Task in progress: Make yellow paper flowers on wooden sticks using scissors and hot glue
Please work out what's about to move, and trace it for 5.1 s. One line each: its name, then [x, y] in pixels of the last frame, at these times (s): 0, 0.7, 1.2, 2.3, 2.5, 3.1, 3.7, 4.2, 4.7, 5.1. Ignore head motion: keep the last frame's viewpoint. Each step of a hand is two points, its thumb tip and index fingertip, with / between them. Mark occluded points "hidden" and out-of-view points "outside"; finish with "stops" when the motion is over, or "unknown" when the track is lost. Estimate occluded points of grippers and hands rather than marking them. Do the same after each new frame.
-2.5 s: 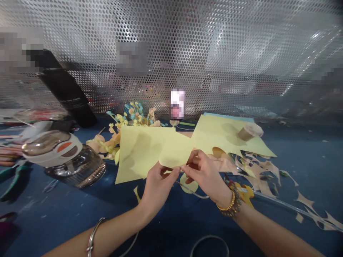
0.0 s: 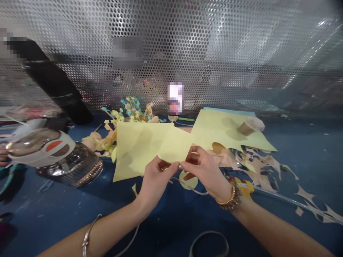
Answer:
right hand: [180, 162]/[186, 154] [180, 163]/[185, 154] [179, 164]/[185, 156] [179, 161]/[180, 163] [179, 160]/[180, 164] [180, 157]/[184, 165] [181, 156]/[184, 164] [178, 159]/[182, 165] [180, 159]/[183, 165] [181, 157]/[185, 165]

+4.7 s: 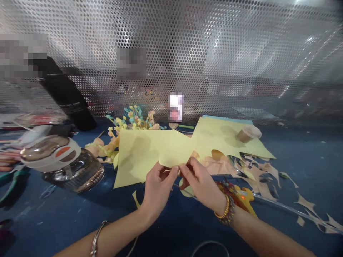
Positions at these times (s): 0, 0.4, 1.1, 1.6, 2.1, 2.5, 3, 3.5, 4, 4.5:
left hand: [178, 166]/[177, 163] [179, 166]/[179, 161] [179, 168]/[177, 174] [177, 167]/[177, 174] [176, 168]/[176, 172] [175, 170]/[175, 171] [173, 170]/[173, 170] [176, 168]/[177, 166] [179, 170]/[178, 171] [179, 171]/[178, 166]

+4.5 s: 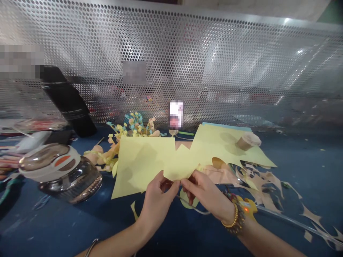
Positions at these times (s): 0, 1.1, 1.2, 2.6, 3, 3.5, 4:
left hand: [181, 180]/[179, 175] [178, 178]/[176, 174] [179, 178]/[176, 176] [178, 178]/[175, 172] [179, 179]/[175, 174] [179, 177]/[177, 185] [178, 177]/[176, 182]

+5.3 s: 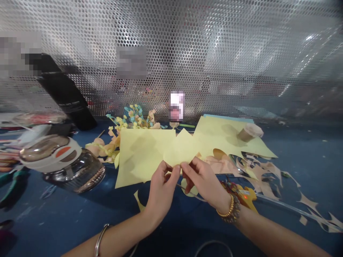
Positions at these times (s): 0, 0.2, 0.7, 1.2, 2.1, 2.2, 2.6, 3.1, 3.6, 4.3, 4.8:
small yellow paper square: [181, 148] [181, 149] [181, 150] [184, 158] [170, 187] [175, 200] [180, 192] [182, 194] [184, 195] [186, 200] [186, 197]
left hand: [179, 165]/[177, 174] [180, 166]/[179, 173] [181, 169]/[180, 178] [187, 173]/[188, 172] [174, 161]/[174, 148] [180, 173]/[182, 164] [184, 176]/[185, 181] [185, 176]/[185, 180] [186, 175]/[185, 181] stops
right hand: [181, 162]/[185, 171] [182, 162]/[185, 172] [183, 166]/[185, 173] [188, 170]/[187, 178] [186, 180]/[185, 186] [188, 184]/[183, 188] [189, 179]/[186, 181] [190, 178]/[188, 183] [190, 178]/[188, 179] [190, 174]/[192, 184] [191, 176]/[189, 181]

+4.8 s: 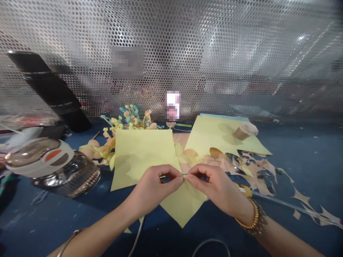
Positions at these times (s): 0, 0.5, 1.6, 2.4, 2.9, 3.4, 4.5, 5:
right hand: [187, 176]/[186, 181] [188, 176]/[186, 181] [186, 176]/[185, 183] [186, 178]/[185, 182] [187, 176]/[186, 182] [188, 173]/[192, 186] [187, 177]/[184, 180] [186, 178]/[189, 190]

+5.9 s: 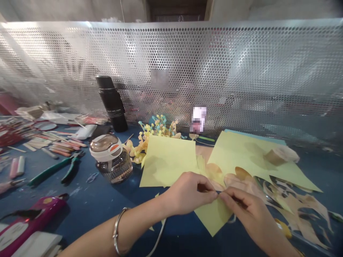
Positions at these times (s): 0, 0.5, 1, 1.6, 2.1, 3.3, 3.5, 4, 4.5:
small yellow paper square: [214, 211] [213, 212] [212, 212] [212, 212] [213, 212] [213, 210] [214, 212] [210, 218] [217, 213]
left hand: [217, 195]/[217, 201] [215, 195]/[216, 200] [213, 196]/[213, 200] [214, 198]/[214, 200] [214, 199]/[214, 199] [215, 194]/[213, 200] [215, 195]/[214, 201] [213, 202]/[212, 207] [217, 195]/[215, 201]
right hand: [220, 195]/[221, 208] [217, 193]/[218, 206] [217, 195]/[217, 206] [217, 195]/[218, 206] [216, 196]/[216, 205] [217, 194]/[217, 204] [217, 194]/[219, 208] [215, 201]/[219, 216] [219, 194]/[220, 208]

